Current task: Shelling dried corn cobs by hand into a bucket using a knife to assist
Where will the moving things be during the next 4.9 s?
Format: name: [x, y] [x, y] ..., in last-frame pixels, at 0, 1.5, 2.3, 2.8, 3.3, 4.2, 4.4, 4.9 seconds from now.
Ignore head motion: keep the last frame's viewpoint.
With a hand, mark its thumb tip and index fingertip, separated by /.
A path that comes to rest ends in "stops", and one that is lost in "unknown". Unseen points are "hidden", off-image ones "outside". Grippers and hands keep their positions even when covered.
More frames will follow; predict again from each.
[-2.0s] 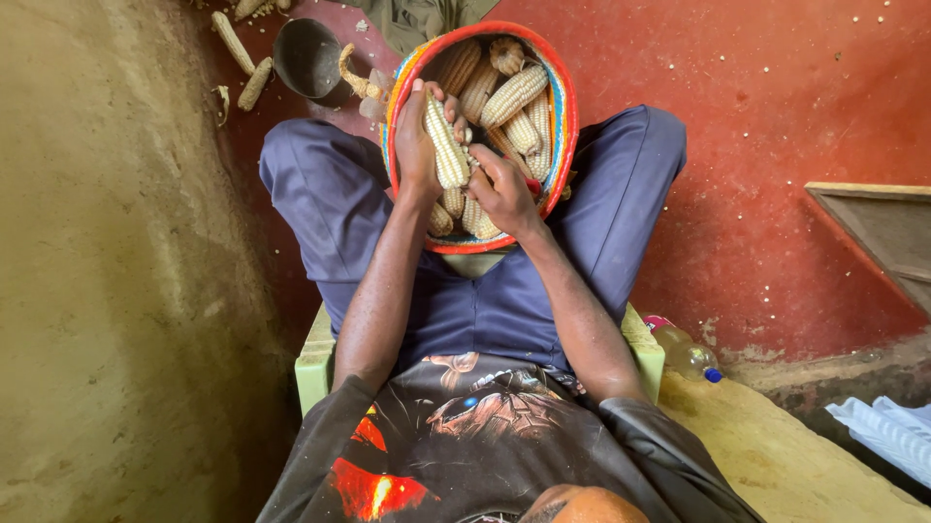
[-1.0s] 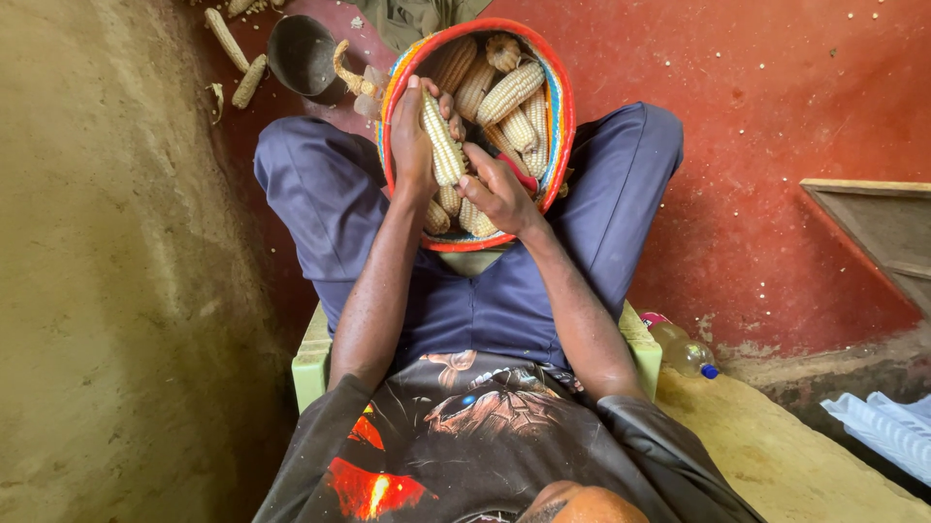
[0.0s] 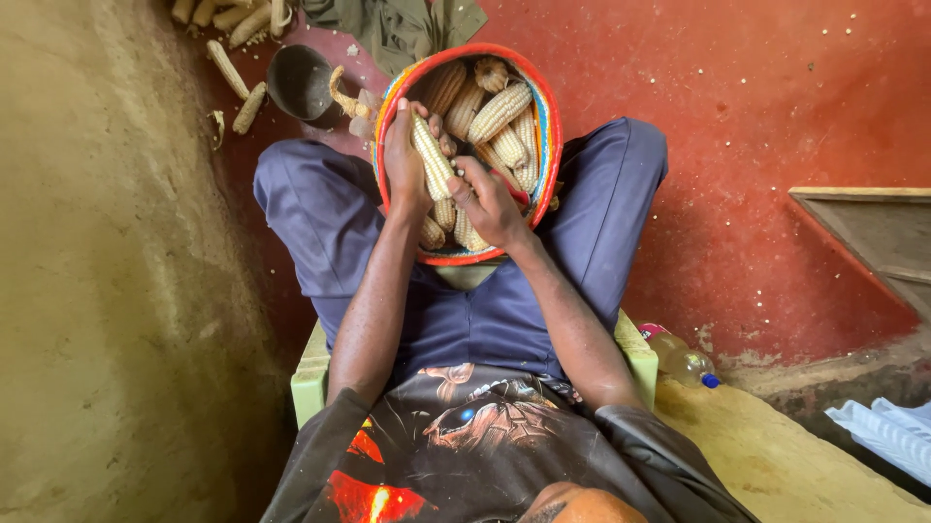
dried white corn cob: [433, 158] [447, 146] [439, 145] [442, 138] [444, 136] [441, 137] [440, 137] [445, 144]
small red-handled knife: [509, 189] [519, 199] [492, 192] [489, 182] stops
left hand: [402, 104]/[425, 112] [467, 132]/[464, 124] [466, 147]/[455, 116] [461, 162]/[451, 102] [460, 153]/[448, 89] [469, 166]/[446, 93] [463, 153]/[444, 89] [447, 142]/[461, 108]
right hand: [451, 181]/[444, 168] [467, 161]/[452, 152] [482, 121]/[472, 131] [493, 131]/[479, 137] [491, 133]/[477, 139] stops

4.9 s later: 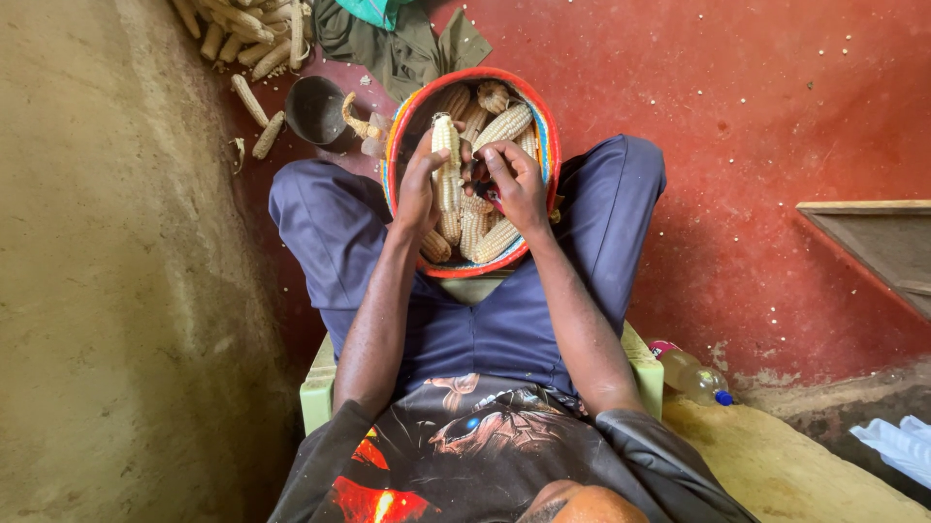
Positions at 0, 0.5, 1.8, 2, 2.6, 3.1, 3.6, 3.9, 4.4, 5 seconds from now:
dried white corn cob: [447, 158] [444, 168] [447, 184] [450, 183] [452, 186] [455, 183] [456, 180] [463, 197] [470, 196] [471, 197]
left hand: [448, 156]/[461, 125] [462, 153]/[459, 138] [464, 157]/[467, 167] [453, 157]/[471, 157] [474, 162]/[472, 159] [465, 163]/[473, 156] [449, 142]/[462, 129] [462, 157]/[478, 125] [468, 152]/[487, 132] [468, 153]/[489, 134]
right hand: [485, 150]/[474, 156] [487, 149]/[476, 156] [487, 150]/[475, 156] [479, 151]/[467, 158] [484, 150]/[472, 158] [486, 150]/[473, 157] [481, 153]/[477, 149] [468, 166]/[455, 155] [482, 170]/[464, 165] [488, 158]/[469, 163]

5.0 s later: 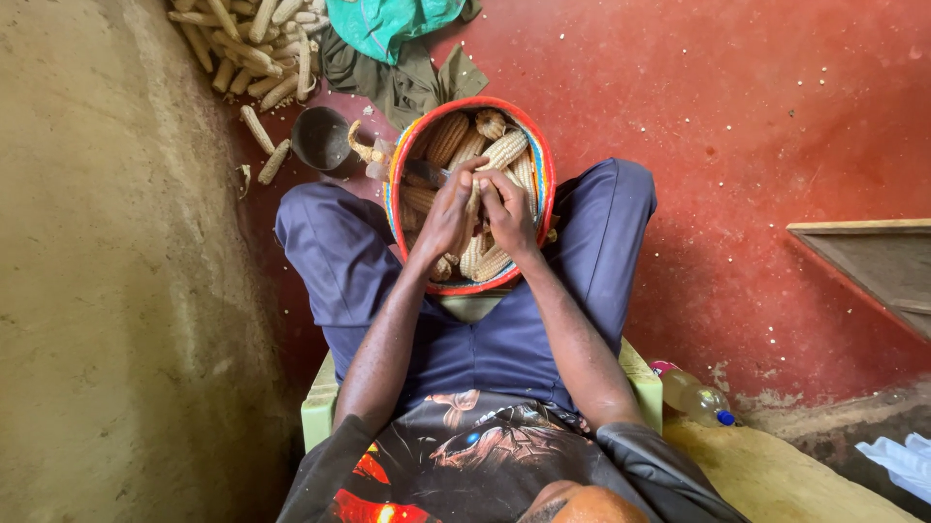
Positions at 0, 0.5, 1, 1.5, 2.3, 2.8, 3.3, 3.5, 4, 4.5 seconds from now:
dried white corn cob: [470, 215] [453, 202] [461, 212] [473, 223] [471, 216] [463, 218] [452, 209] [451, 212] [451, 214] [458, 209]
left hand: [467, 173]/[487, 156] [432, 160]/[459, 176] [454, 166]/[490, 153] [468, 177]/[498, 168] [457, 172]/[481, 180] [454, 168]/[479, 187] [430, 160]/[469, 177] [424, 159]/[463, 181] [427, 159]/[461, 182] [437, 159]/[468, 163]
right hand: [486, 178]/[468, 183] [458, 192]/[458, 186] [471, 189]/[463, 177] [489, 184]/[466, 191] [489, 182]/[460, 187] [467, 183]/[459, 220] [452, 202]/[447, 178] [461, 199]/[455, 217] [462, 191]/[464, 222] [460, 186]/[454, 209]

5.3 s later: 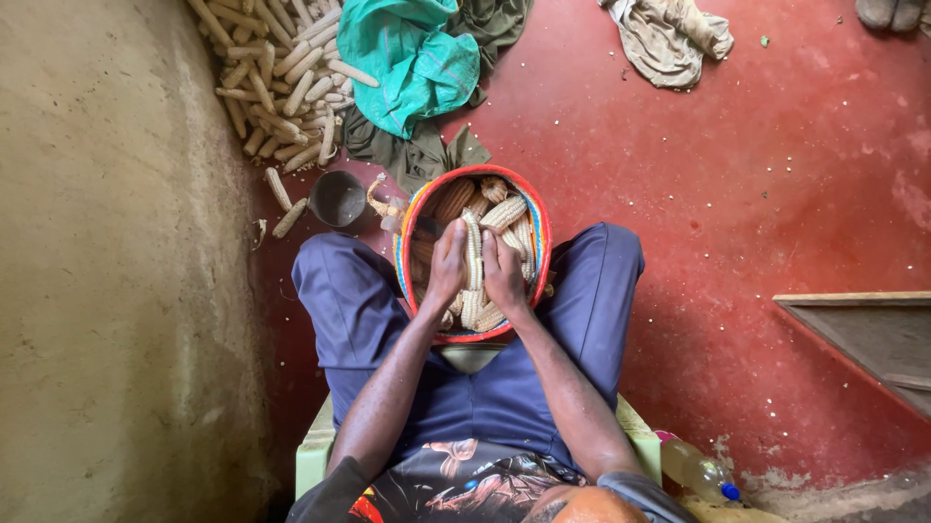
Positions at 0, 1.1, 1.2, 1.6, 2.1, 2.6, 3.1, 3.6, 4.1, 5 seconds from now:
dried white corn cob: [473, 253] [454, 242] [454, 243] [455, 245] [445, 247] [448, 249] [443, 246] [443, 245] [445, 245] [452, 254]
left hand: [458, 225]/[473, 234] [459, 213]/[463, 210] [465, 217]/[462, 214] [457, 215]/[458, 213] [435, 215]/[440, 214] [437, 215]/[442, 215] [430, 213]/[441, 213] [454, 222]/[445, 213] [457, 221]/[450, 214] [428, 214]/[442, 227]
right hand: [487, 227]/[473, 242] [455, 240]/[447, 228] [457, 243]/[451, 232] [472, 239]/[456, 232] [454, 246]/[447, 238] [468, 239]/[454, 233] [462, 242]/[445, 243] [455, 254]/[450, 255] [463, 242]/[452, 245] [461, 244]/[452, 242]

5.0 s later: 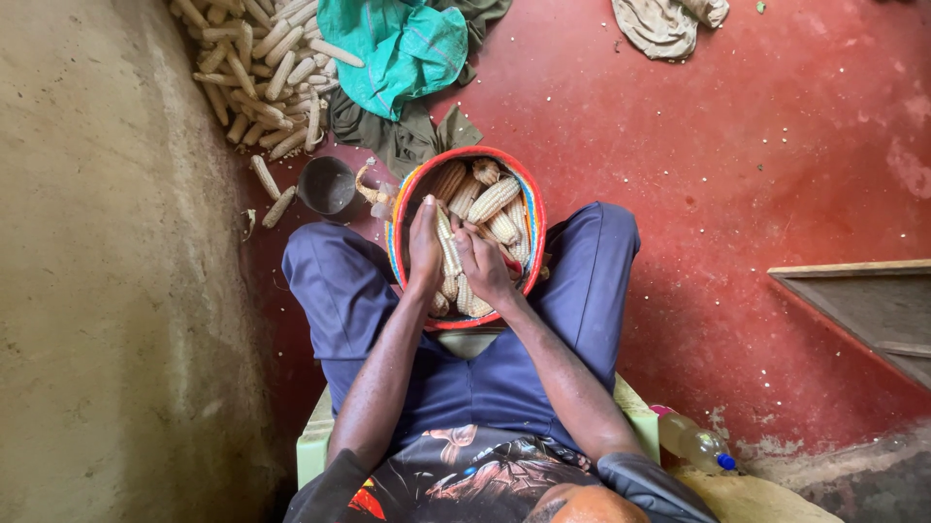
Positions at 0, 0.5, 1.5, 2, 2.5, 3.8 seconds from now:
dried white corn cob: [447, 240] [455, 249] [468, 253] stops
left hand: [420, 200]/[435, 212] [448, 207]/[460, 222] [460, 210]/[487, 208] [454, 208]/[480, 206] [442, 206]/[462, 219] [449, 209]/[472, 219]
right hand: [455, 229]/[446, 228] [457, 221]/[444, 233] [466, 220]/[454, 239] stops

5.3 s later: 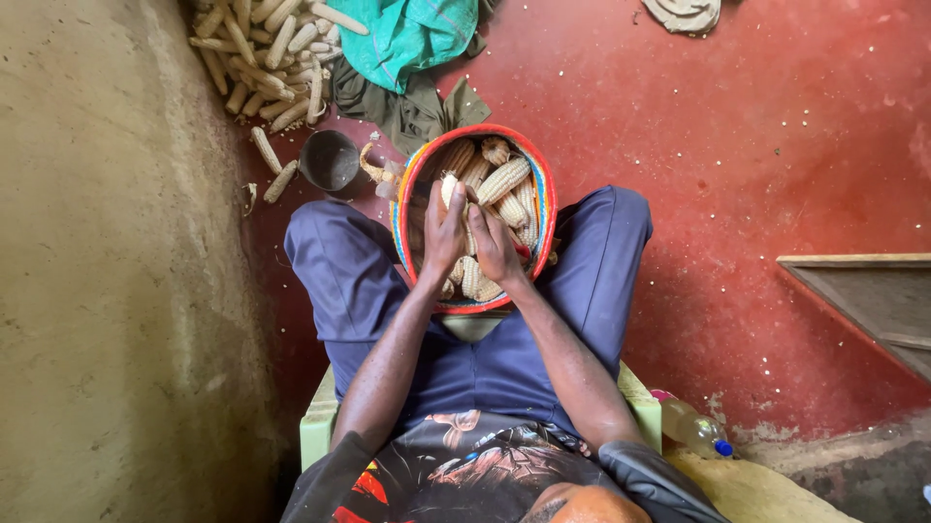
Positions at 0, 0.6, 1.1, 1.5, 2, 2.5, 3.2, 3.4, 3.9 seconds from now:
left hand: [454, 187]/[465, 199] [437, 177]/[457, 176] [430, 182]/[445, 187] [419, 178]/[440, 188] [419, 179]/[440, 189] [423, 178]/[440, 183] [433, 179]/[446, 177] [428, 181]/[446, 180] [439, 182]/[462, 185]
right hand: [472, 197]/[447, 202] [451, 219]/[453, 213] [472, 209]/[455, 211] [444, 221]/[439, 210] [460, 211]/[448, 222] [471, 206]/[453, 211] [461, 223]/[453, 224] [468, 211]/[457, 220] [454, 217]/[458, 191]

